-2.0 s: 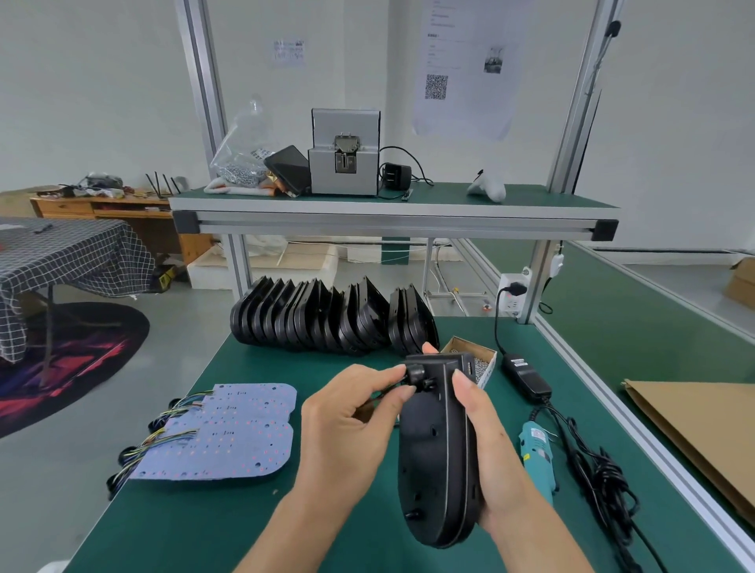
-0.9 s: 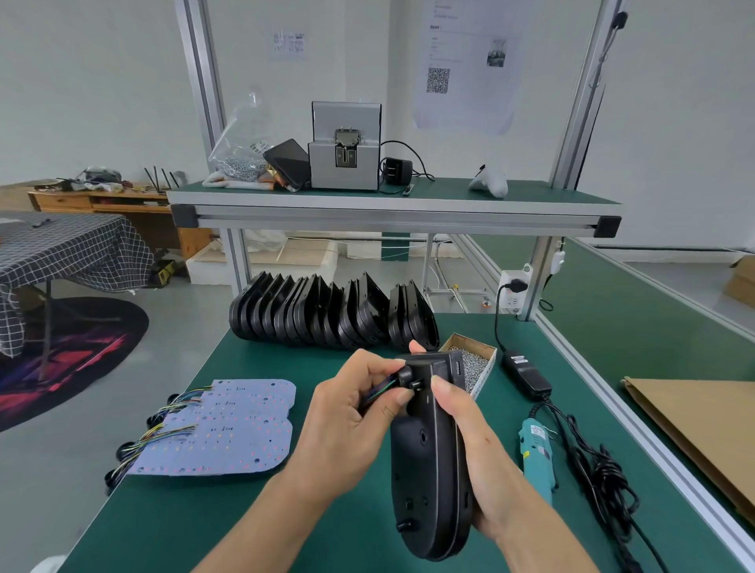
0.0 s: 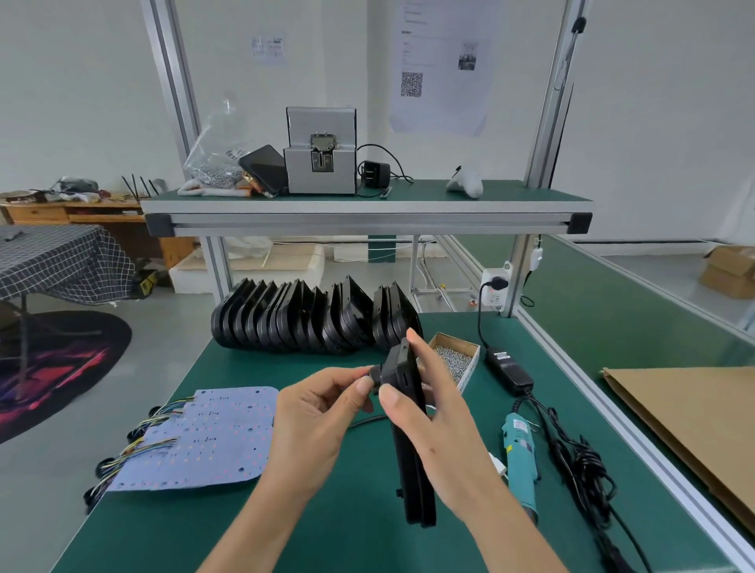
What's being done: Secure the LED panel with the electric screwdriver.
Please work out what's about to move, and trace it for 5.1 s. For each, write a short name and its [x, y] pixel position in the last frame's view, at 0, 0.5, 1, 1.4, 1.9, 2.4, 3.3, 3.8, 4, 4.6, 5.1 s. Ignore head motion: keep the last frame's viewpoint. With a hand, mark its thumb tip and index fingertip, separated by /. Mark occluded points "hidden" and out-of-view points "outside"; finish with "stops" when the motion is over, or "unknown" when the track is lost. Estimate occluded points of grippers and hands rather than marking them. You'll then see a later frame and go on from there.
black casing with LED panel and cable: [409, 432] [409, 435] [407, 422] [390, 457] [402, 483] [400, 484] [411, 481] stops
teal electric screwdriver: [520, 464] [520, 464] [520, 464] [520, 464] [520, 464] [520, 464] [533, 455] [538, 410] [533, 409] [526, 407] [506, 359]
left hand: [366, 382]/[375, 373] [374, 378]/[372, 367] [313, 399]/[331, 366] [353, 455]/[377, 436] [390, 460]/[375, 471] [377, 466]/[378, 464] [389, 406]/[368, 405] [438, 383]/[445, 387] [431, 380]/[440, 382] [435, 344]/[438, 362] [401, 386]/[411, 393]
right hand: [382, 399]/[403, 325] [377, 400]/[403, 329] [372, 368]/[433, 326] [389, 397]/[420, 379] [426, 455]/[422, 431] [421, 450]/[426, 446] [495, 458]/[536, 455] [513, 433]/[498, 433] [511, 437]/[494, 429] [510, 431]/[496, 418] [523, 349]/[517, 350]

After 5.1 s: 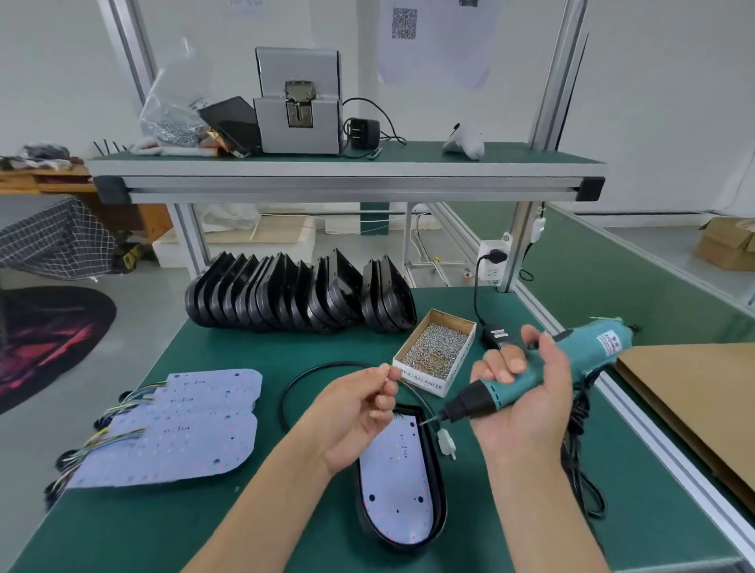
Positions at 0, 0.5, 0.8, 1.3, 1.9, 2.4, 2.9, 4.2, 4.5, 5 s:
teal electric screwdriver: [537, 371] [528, 358] [543, 361] [529, 363] [534, 376] [542, 383] [518, 379] [493, 369] stops
small metal screws: [390, 372] [401, 409] [416, 413] [407, 417] [412, 402] hidden hidden hidden hidden hidden
left hand: [391, 372]/[402, 379] [402, 408]/[414, 423] [415, 415]/[426, 429] [402, 417]/[414, 433] [403, 403]/[412, 418] [338, 416]/[353, 418] [379, 422]/[338, 452] [376, 460]/[367, 459] [375, 461]/[363, 460] [374, 463]/[360, 460]
right hand: [530, 333]/[523, 333] [513, 323]/[508, 326] [519, 325]/[513, 328] [530, 334]/[498, 323] [517, 337]/[513, 339] [519, 348]/[518, 354] [486, 355]/[491, 359] [459, 353]/[463, 356] stops

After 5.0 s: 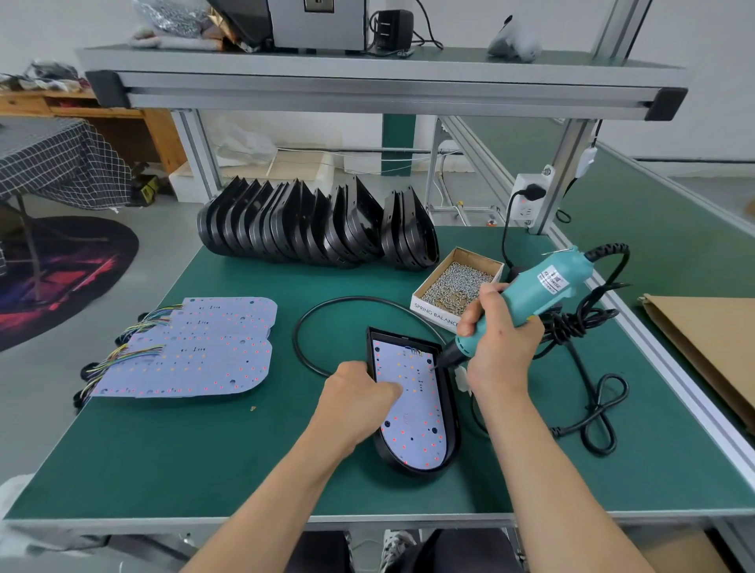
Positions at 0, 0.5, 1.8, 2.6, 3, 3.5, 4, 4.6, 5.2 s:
teal electric screwdriver: [521, 304] [564, 298] [551, 299] [554, 299] [550, 302] [550, 301] [546, 305] [546, 304] [553, 303]
left hand: [389, 393]/[374, 390] [377, 342]/[342, 383] [400, 332]/[419, 337] [400, 320]/[424, 336] [400, 322]/[430, 332] [399, 326]/[431, 335] [400, 324]/[434, 338] [412, 320]/[408, 348] [395, 346]/[413, 342]
right hand: [484, 286]/[489, 294] [528, 269]/[525, 271] [535, 260]/[531, 270] [536, 262]/[532, 270] [534, 265]/[530, 273] [532, 265]/[527, 272] [527, 267]/[523, 275] [528, 267]/[526, 275] [534, 265]/[532, 277]

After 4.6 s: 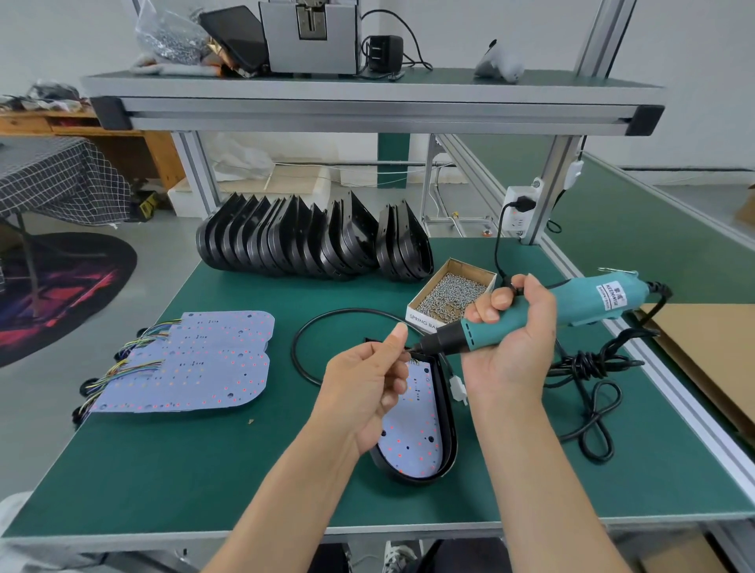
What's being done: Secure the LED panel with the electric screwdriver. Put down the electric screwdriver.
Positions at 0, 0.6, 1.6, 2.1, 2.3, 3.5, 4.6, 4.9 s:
teal electric screwdriver: [534, 313] [541, 313] [548, 314] [547, 319] [546, 322] [538, 326] [489, 317] [487, 315]
small metal screws: hidden [396, 353] [410, 349] [412, 346] [410, 346] hidden hidden hidden
left hand: [406, 331]/[403, 359] [390, 356]/[407, 352] [401, 342]/[416, 349] [398, 345]/[411, 346] [399, 341]/[415, 344] [396, 327]/[416, 353] [381, 396]/[364, 405] [382, 393]/[366, 404]
right hand: [516, 278]/[514, 286] [522, 275]/[520, 287] [528, 276]/[529, 287] [531, 279]/[530, 291] [533, 282]/[534, 296] [529, 286]/[527, 298] [458, 295]/[467, 302] [455, 292]/[464, 304]

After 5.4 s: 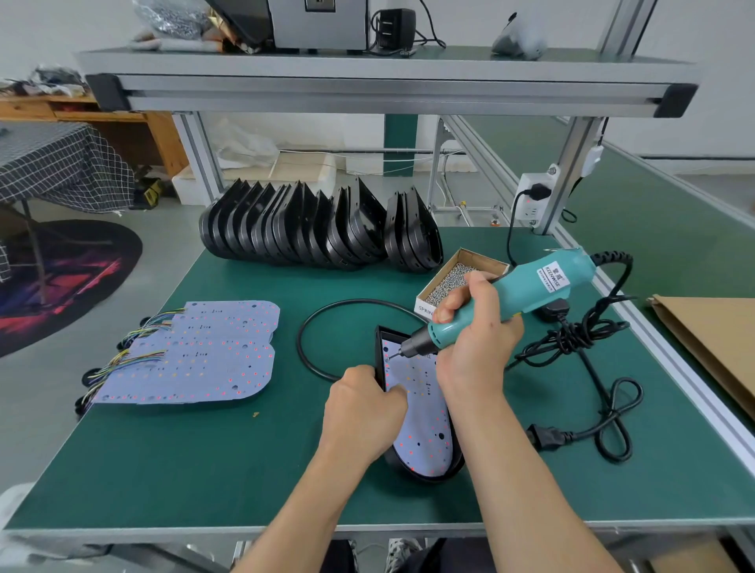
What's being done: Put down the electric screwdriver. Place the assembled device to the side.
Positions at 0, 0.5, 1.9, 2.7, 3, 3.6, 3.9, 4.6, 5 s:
teal electric screwdriver: [501, 302] [497, 297] [560, 318] [581, 322] [584, 322] [581, 321] [578, 320] [578, 331] [590, 351]
small metal screws: hidden hidden hidden [410, 353] [414, 356] [414, 356] [415, 358] [423, 367] hidden
left hand: [391, 388]/[374, 398] [391, 388]/[373, 396] [331, 365]/[358, 339] [400, 337]/[406, 357] [410, 343]/[419, 364] [407, 345]/[414, 375] [409, 345]/[411, 382] [416, 347]/[416, 392] [350, 343]/[357, 375]
right hand: [464, 279]/[470, 287] [457, 275]/[462, 284] [527, 284]/[527, 291] [563, 276]/[563, 289] [565, 276]/[565, 291] [561, 275]/[560, 290] [558, 276]/[555, 289] [558, 288]/[555, 300] [566, 307]/[566, 318]

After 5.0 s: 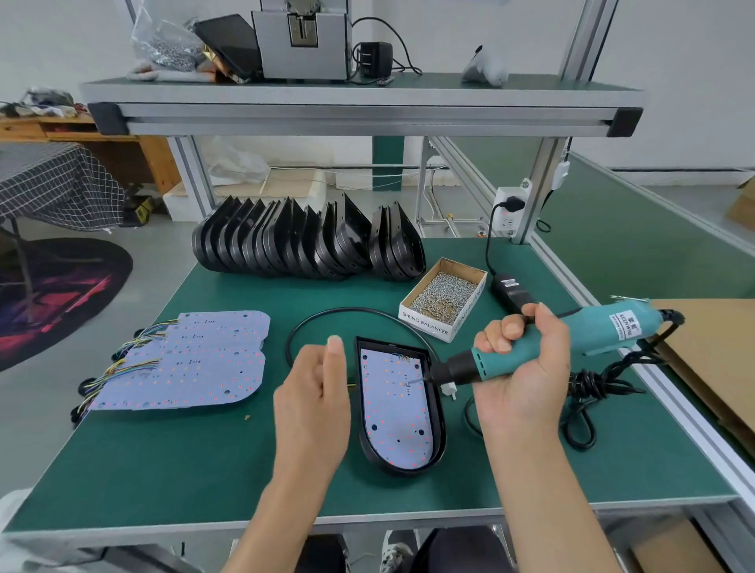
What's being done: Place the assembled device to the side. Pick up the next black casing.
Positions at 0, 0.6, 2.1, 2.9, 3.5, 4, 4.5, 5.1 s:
black casing with LED panel and cable: [399, 404] [397, 400] [396, 399] [397, 403] [387, 378] [380, 356] [366, 362] [544, 305]
teal electric screwdriver: [547, 344] [523, 374] [492, 369] [569, 356] [505, 371] [495, 372] [520, 387] [520, 387]
left hand: [333, 342]/[341, 374] [379, 417]/[375, 414] [377, 414]/[373, 414] [404, 431]/[372, 402] [393, 410]/[373, 383] [378, 382]/[364, 359] [322, 358]/[341, 384] [394, 349]/[417, 327]
right hand: [526, 306]/[525, 315] [484, 346]/[487, 355] [458, 344]/[462, 357] [551, 316]/[547, 331] [483, 367]/[500, 367] [472, 354]/[498, 350] [425, 344]/[422, 350] [589, 335]/[567, 321]

